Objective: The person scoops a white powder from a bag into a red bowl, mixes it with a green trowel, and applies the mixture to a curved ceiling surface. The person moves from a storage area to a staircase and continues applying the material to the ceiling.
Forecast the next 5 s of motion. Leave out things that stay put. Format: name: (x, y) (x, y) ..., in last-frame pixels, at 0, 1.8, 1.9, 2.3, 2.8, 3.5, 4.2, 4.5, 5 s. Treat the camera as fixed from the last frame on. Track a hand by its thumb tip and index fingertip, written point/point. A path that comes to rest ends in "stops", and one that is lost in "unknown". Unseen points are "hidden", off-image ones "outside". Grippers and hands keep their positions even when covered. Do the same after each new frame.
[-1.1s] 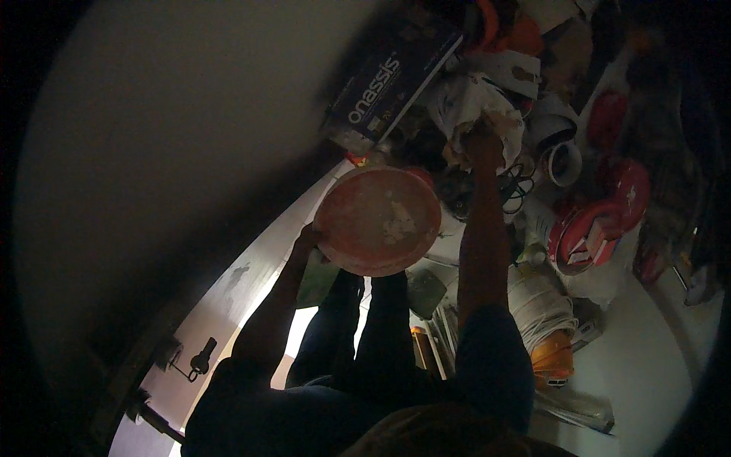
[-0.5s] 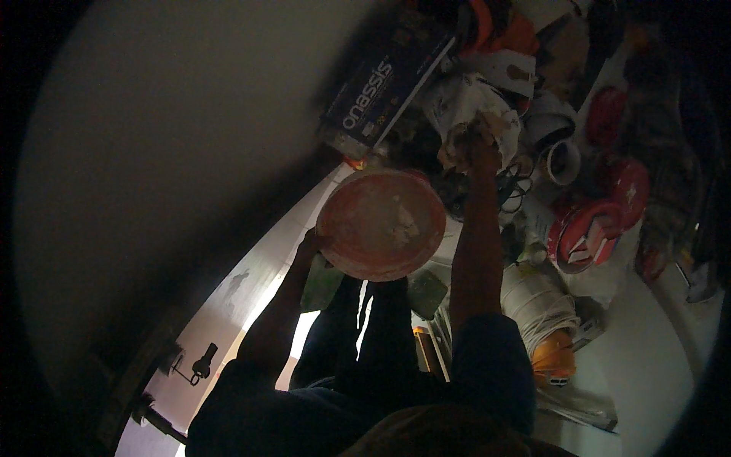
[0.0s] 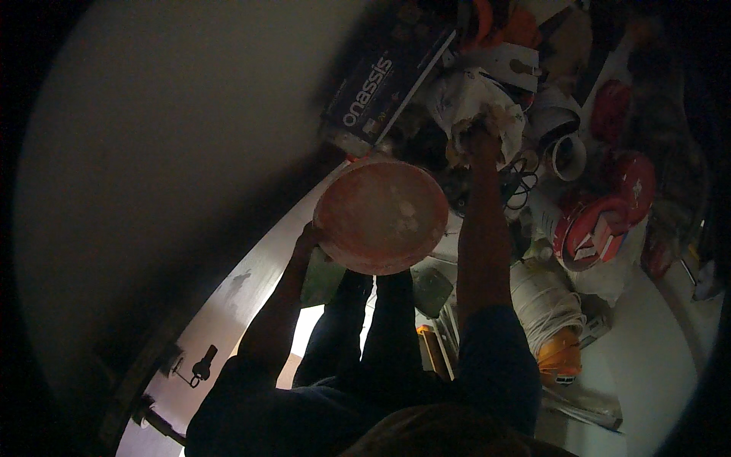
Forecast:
red bowl: (380, 216) (394, 203) (395, 201) (412, 188) (432, 184) (424, 187) hidden hidden hidden
metal putty knife: hidden (476, 139) (477, 140) (478, 145) (482, 155) (444, 206) (433, 210) (434, 211) (475, 176)
green plastic trowel: (321, 282) (330, 260) (332, 259) (350, 237) (370, 230) (359, 238) hidden hidden hidden
left hand: (321, 228)/(323, 217) (344, 210)/(340, 202) (347, 207)/(343, 200) (371, 190)/(376, 188) (391, 181)/(394, 186) (378, 186)/(384, 187) unknown
right hand: (464, 132)/(472, 129) (478, 157)/(474, 153) (478, 158)/(475, 154) (473, 174)/(476, 164) (488, 183)/(482, 177) (451, 232)/(451, 227) (455, 235)/(448, 231) (455, 233)/(449, 231) (490, 219)/(482, 213)

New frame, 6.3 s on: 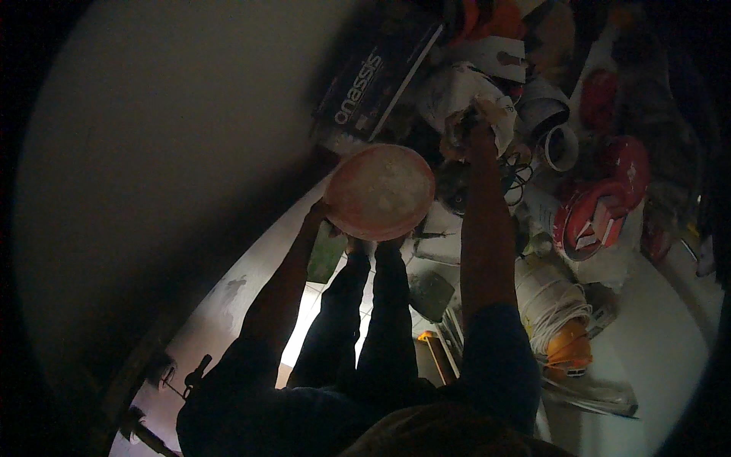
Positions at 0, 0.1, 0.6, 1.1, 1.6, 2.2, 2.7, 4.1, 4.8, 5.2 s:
red bowl: hidden hidden hidden hidden hidden hidden (400, 183) (383, 205) (357, 197) (385, 194)
metal putty knife: (470, 135) (470, 134) (469, 132) (468, 141) (468, 159) (447, 199) (448, 204) (490, 138) (513, 172) (532, 228)
green plastic trowel: hidden hidden hidden hidden hidden hidden (339, 244) (328, 274) (310, 268) (323, 263)
right hand: (458, 134)/(465, 123) (456, 137)/(463, 124) (459, 150)/(465, 144) (476, 172)/(469, 169) (480, 198)/(474, 186) (465, 224)/(463, 214) (458, 232)/(458, 222) (481, 161)/(483, 152) (509, 217)/(507, 205) (518, 258)/(517, 251)

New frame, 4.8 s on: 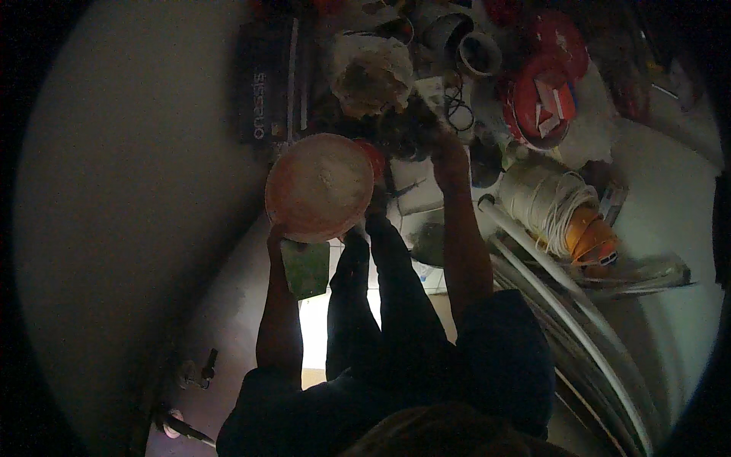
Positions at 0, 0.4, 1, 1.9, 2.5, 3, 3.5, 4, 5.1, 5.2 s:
red bowl: (320, 187) (336, 173) (333, 169) (314, 195) (324, 188) (328, 180) (333, 167) (331, 165) (319, 159) (320, 158)
metal putty knife: (432, 97) (486, 139) (411, 118) (390, 99) (378, 88) (377, 94) (372, 113) (378, 154) (374, 163) (372, 162)
green plastic trowel: (306, 265) (310, 255) (310, 253) (306, 272) (310, 267) (309, 255) (313, 245) (311, 247) (305, 243) (306, 242)
left hand: (277, 222)/(285, 219) (281, 204)/(293, 199) (287, 201)/(298, 196) (278, 233)/(289, 231) (284, 226)/(295, 222) (289, 212)/(299, 209) (298, 198)/(309, 195) (293, 198)/(302, 193) (283, 198)/(293, 196) (282, 197)/(292, 195)
right hand: (449, 138)/(443, 129) (487, 173)/(483, 168) (437, 151)/(432, 152) (366, 91)/(375, 77) (378, 105)/(378, 98) (387, 119)/(389, 116) (403, 152)/(403, 141) (396, 175)/(396, 164) (396, 177)/(393, 169) (393, 178)/(390, 171)

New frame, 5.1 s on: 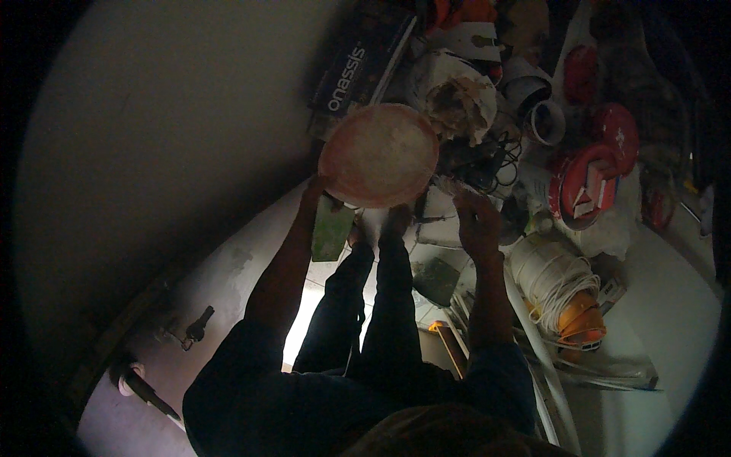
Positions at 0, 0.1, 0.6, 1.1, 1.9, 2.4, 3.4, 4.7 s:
red bowl: (379, 155) (381, 155) (375, 154) (369, 168) (362, 177) (369, 173) (386, 163) (391, 166)
metal putty knife: (440, 182) (439, 180) (461, 134) (463, 116) hidden hidden (460, 126) (447, 155)
green plastic trowel: (331, 231) (332, 230) (329, 230) (325, 243) (326, 255) (330, 248) (341, 230) (338, 235)
left hand: (329, 177)/(337, 180) (329, 176)/(337, 178) (323, 175)/(331, 178) (316, 188)/(326, 191) (314, 197)/(326, 198) (321, 195)/(332, 198) (346, 179)/(353, 185) (341, 179)/(350, 183)
right hand: (456, 203)/(455, 195) (453, 203)/(451, 195) (484, 183)/(484, 173) (463, 147)/(466, 135) (446, 106)/(453, 102) (449, 114)/(454, 106) (475, 156)/(469, 158) (469, 182)/(470, 172)

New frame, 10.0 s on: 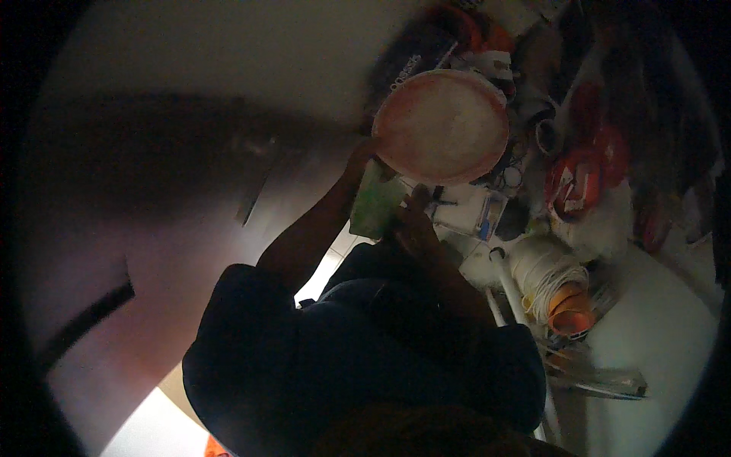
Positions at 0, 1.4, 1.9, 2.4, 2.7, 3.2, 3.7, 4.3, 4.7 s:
red bowl: (441, 127) (278, 252) (252, 333) (225, 365) (215, 361) (188, 347) (137, 309) (117, 255) (105, 234)
green plastic trowel: (376, 203) (381, 185) (300, 264) (252, 323) (228, 324) (193, 298) (153, 266) (115, 218) (103, 199)
left hand: (378, 144)/(389, 153) (283, 286)/(285, 270) (267, 358)/(265, 341) (240, 385)/(238, 370) (228, 383)/(228, 368) (197, 366)/(197, 354) (145, 328)/(147, 318) (117, 273)/(121, 262) (105, 250)/(110, 239)
right hand: (393, 218)/(395, 196) (381, 183)/(382, 164) (290, 261)/(292, 249) (242, 318)/(239, 309) (218, 320)/(217, 307) (188, 299)/(191, 290) (150, 264)/(154, 263) (114, 221)/(117, 222) (105, 204)/(109, 207)

